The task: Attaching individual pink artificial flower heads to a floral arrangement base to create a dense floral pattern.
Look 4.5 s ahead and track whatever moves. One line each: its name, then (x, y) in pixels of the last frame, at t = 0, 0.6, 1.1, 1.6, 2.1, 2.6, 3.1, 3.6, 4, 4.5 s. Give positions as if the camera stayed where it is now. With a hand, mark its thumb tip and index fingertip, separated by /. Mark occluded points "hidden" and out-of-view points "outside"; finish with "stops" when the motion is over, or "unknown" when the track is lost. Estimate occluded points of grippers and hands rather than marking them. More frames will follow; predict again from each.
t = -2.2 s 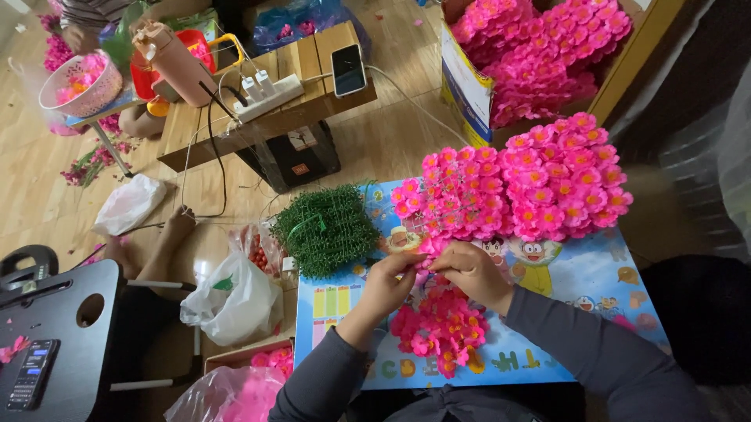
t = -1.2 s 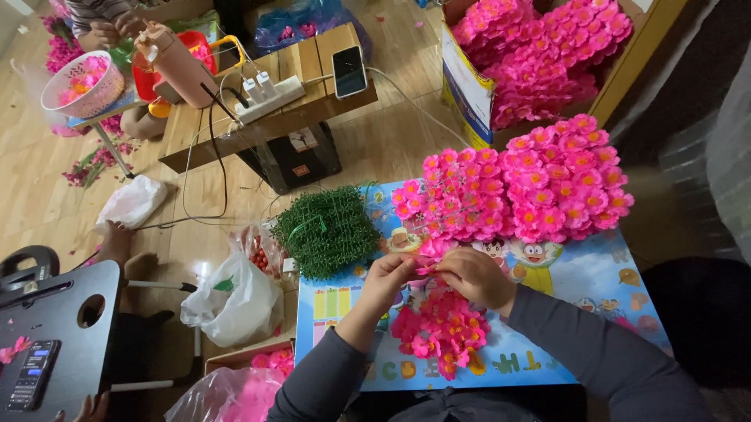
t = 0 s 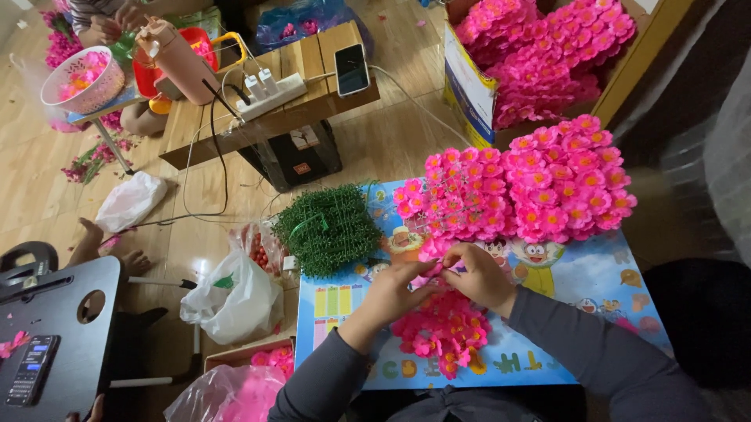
hot pink flower petal piece: (432, 270) (256, 318) hidden hidden hidden hidden hidden hidden hidden hidden
hot pink flower head: hidden hidden hidden (404, 313) (409, 266) (416, 268) (423, 269) (425, 271) (417, 268) (411, 265)
left hand: (438, 290)/(435, 263) (253, 318)/(254, 312) (272, 368)/(258, 362) (405, 320)/(400, 310) (404, 266)/(397, 258) (413, 267)/(403, 260) (419, 271)/(418, 271) (419, 272)/(423, 272) (425, 278)/(407, 240) (413, 267)/(406, 257)
right hand: (441, 270)/(444, 260) (428, 278)/(424, 265) (428, 283)/(420, 270) (425, 275)/(424, 267) (432, 268)/(426, 259) (431, 275)/(425, 269) (433, 266)/(426, 266) (435, 264)/(429, 266) (426, 273)/(420, 265) (455, 251)/(446, 241)

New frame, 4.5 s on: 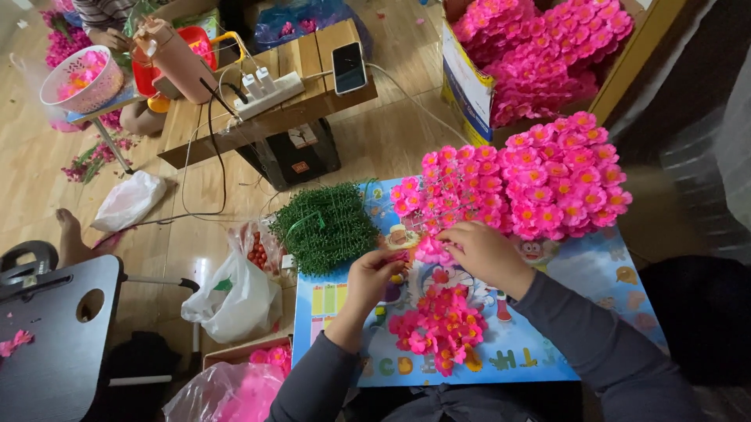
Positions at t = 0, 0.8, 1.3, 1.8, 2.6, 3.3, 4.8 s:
pale pink petal stack: (437, 251) (437, 251) (437, 251) (436, 266) (596, 268) stops
hot pink flower head: (405, 263) (409, 260) (408, 262) (419, 272) (420, 261) (418, 267) (419, 269)
left hand: (407, 265)/(401, 254) (411, 267)/(407, 257) (417, 269)/(413, 257) (421, 277)/(422, 272) (412, 271)/(416, 273) (414, 271)/(412, 273) (418, 276)/(418, 267)
right hand: (448, 248)/(439, 238) (444, 246)/(449, 237) (453, 246)/(457, 241) (439, 252)/(435, 251) (424, 261)/(420, 258) (426, 263)/(417, 262) (423, 272)/(418, 262)

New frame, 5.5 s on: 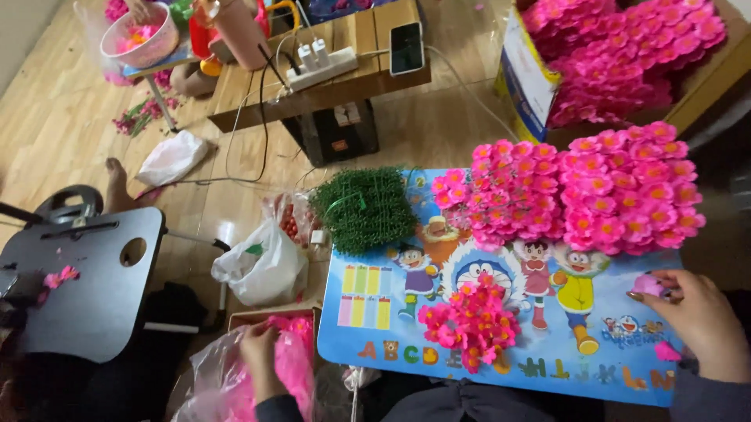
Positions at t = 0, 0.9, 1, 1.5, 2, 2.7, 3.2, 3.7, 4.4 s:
pale pink petal stack: (648, 286) (465, 256) (466, 255) (469, 243) (470, 239) (466, 242) (468, 246) (468, 239) (465, 235)
small pink flower head: hidden hidden (440, 300) (446, 243) (456, 245) (465, 248) (467, 249) (469, 242) (503, 224)
left hand: (273, 329)/(269, 323) (448, 320)/(441, 300) (442, 313)/(441, 303) (446, 242)/(447, 237) (455, 247)/(451, 237) (460, 253)/(467, 254) (462, 253)/(462, 255) (461, 249)/(457, 229) (465, 255)/(458, 242)
right hand: (641, 300)/(659, 281) (464, 271)/(457, 256) (463, 266)/(456, 247) (471, 252)/(465, 233) (471, 250)/(466, 234) (476, 241)/(468, 234) (473, 249)/(462, 243) (479, 249)/(471, 236) (508, 223)/(507, 211)

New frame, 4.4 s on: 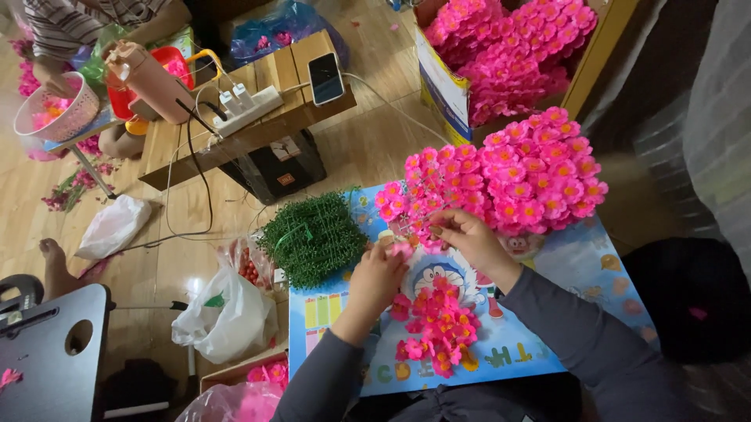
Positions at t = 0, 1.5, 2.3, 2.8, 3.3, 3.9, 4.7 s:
small pink flower head: (432, 232) (408, 278) (407, 276) (405, 278) (405, 278) (408, 279) (403, 270)
left hand: (408, 268)/(400, 257) (407, 271)/(403, 268) stops
right hand: (436, 230)/(433, 218) (427, 284)/(408, 289) (427, 279)/(412, 282) (428, 283)/(411, 285) (428, 286)/(410, 285) (430, 280)/(412, 282) (418, 277)/(405, 273)

